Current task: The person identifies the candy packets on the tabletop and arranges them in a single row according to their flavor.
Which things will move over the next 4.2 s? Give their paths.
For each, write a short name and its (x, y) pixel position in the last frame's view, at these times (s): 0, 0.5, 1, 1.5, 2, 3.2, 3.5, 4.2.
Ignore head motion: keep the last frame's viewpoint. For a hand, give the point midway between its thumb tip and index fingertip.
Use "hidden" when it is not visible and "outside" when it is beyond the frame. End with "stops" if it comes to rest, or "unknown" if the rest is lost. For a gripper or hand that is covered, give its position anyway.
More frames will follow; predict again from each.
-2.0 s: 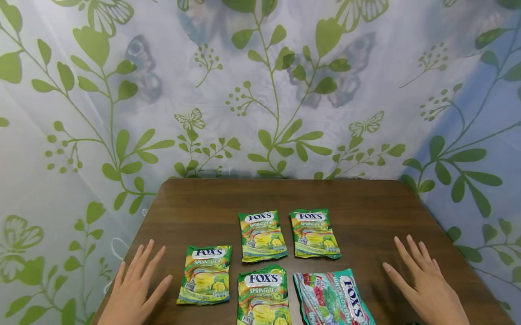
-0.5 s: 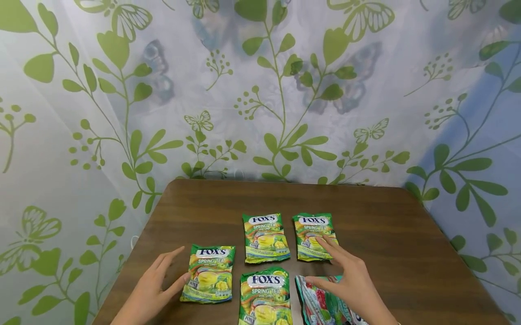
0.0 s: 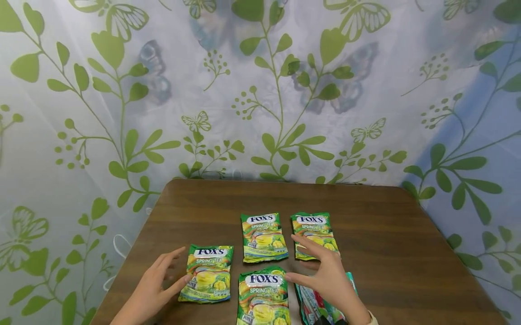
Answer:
green and yellow Fox's candy packet: (208, 274) (208, 274) (208, 274) (208, 274) (208, 274) (207, 273) (207, 270) (198, 245)
left hand: (192, 261) (192, 263) (192, 267) (193, 268) (197, 269) (201, 267) (200, 265) (190, 241)
right hand: (292, 255) (268, 258) (244, 264) (232, 267) (225, 267) (221, 268) (220, 266) (212, 243)

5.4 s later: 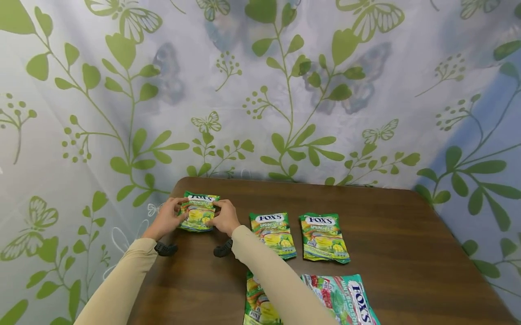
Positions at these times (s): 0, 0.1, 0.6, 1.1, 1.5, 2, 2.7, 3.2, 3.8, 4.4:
left hand: (191, 207) (190, 206) (188, 203) (187, 202) (188, 203) (189, 204) (194, 200) (205, 203) (214, 219) (225, 237)
right hand: (212, 213) (211, 211) (209, 208) (209, 209) (209, 209) (208, 209) (211, 211) (215, 220) (230, 237) (237, 248)

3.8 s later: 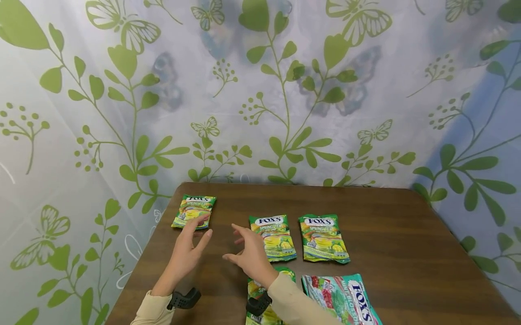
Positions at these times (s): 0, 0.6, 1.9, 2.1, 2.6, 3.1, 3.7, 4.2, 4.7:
left hand: (214, 223) (226, 240) (253, 251) (254, 250) (257, 245) (259, 242) (261, 239) stops
right hand: (230, 241) (238, 251) (277, 248) (282, 245) (288, 239) (286, 236) (283, 236) stops

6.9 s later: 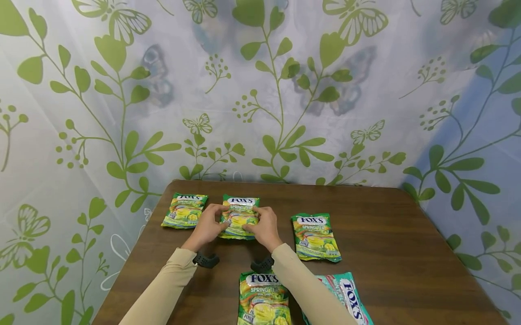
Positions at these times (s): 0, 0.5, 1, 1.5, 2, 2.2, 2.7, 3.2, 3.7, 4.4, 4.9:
green and yellow Fox's candy packet: (240, 218) (232, 214) stops
left hand: (232, 216) (224, 212) (221, 210) (221, 211) (221, 211) (222, 211) (222, 212) (229, 210) (232, 218) (242, 228) (256, 235)
right hand: (251, 217) (242, 213) (239, 212) (238, 212) (238, 212) (238, 212) (239, 212) (240, 212) (247, 222) (253, 236) (262, 248)

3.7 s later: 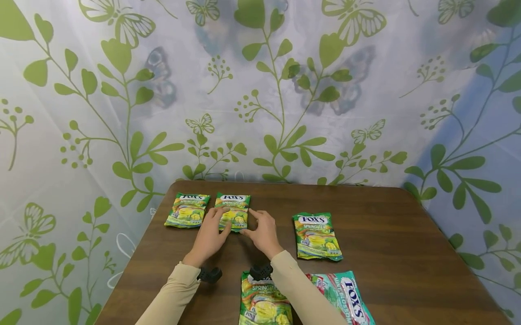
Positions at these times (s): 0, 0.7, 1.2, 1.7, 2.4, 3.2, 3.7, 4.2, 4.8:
left hand: (234, 217) (244, 226) (257, 233) (269, 237) (288, 241) (306, 241) (306, 237) stops
right hand: (248, 221) (254, 234) (263, 246) (281, 250) (316, 245) (330, 238) (330, 234) stops

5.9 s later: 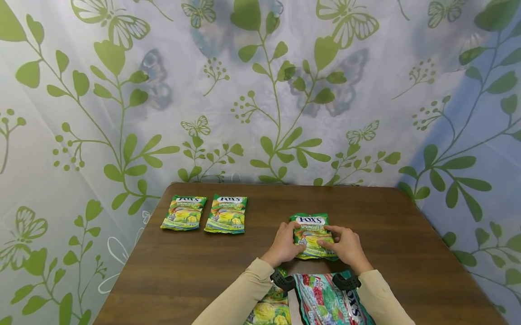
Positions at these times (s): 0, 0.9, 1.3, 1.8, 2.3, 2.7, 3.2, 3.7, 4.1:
green and yellow Fox's candy packet: (313, 237) (310, 238) (305, 238) (295, 236) (286, 231) (280, 227) (274, 222) (273, 218) (272, 215)
left hand: (307, 237) (304, 237) (299, 237) (288, 236) (279, 232) (273, 227) (270, 220) (267, 217) (266, 215)
right hand: (326, 235) (323, 236) (318, 236) (309, 235) (300, 231) (293, 227) (288, 221) (286, 217) (284, 215)

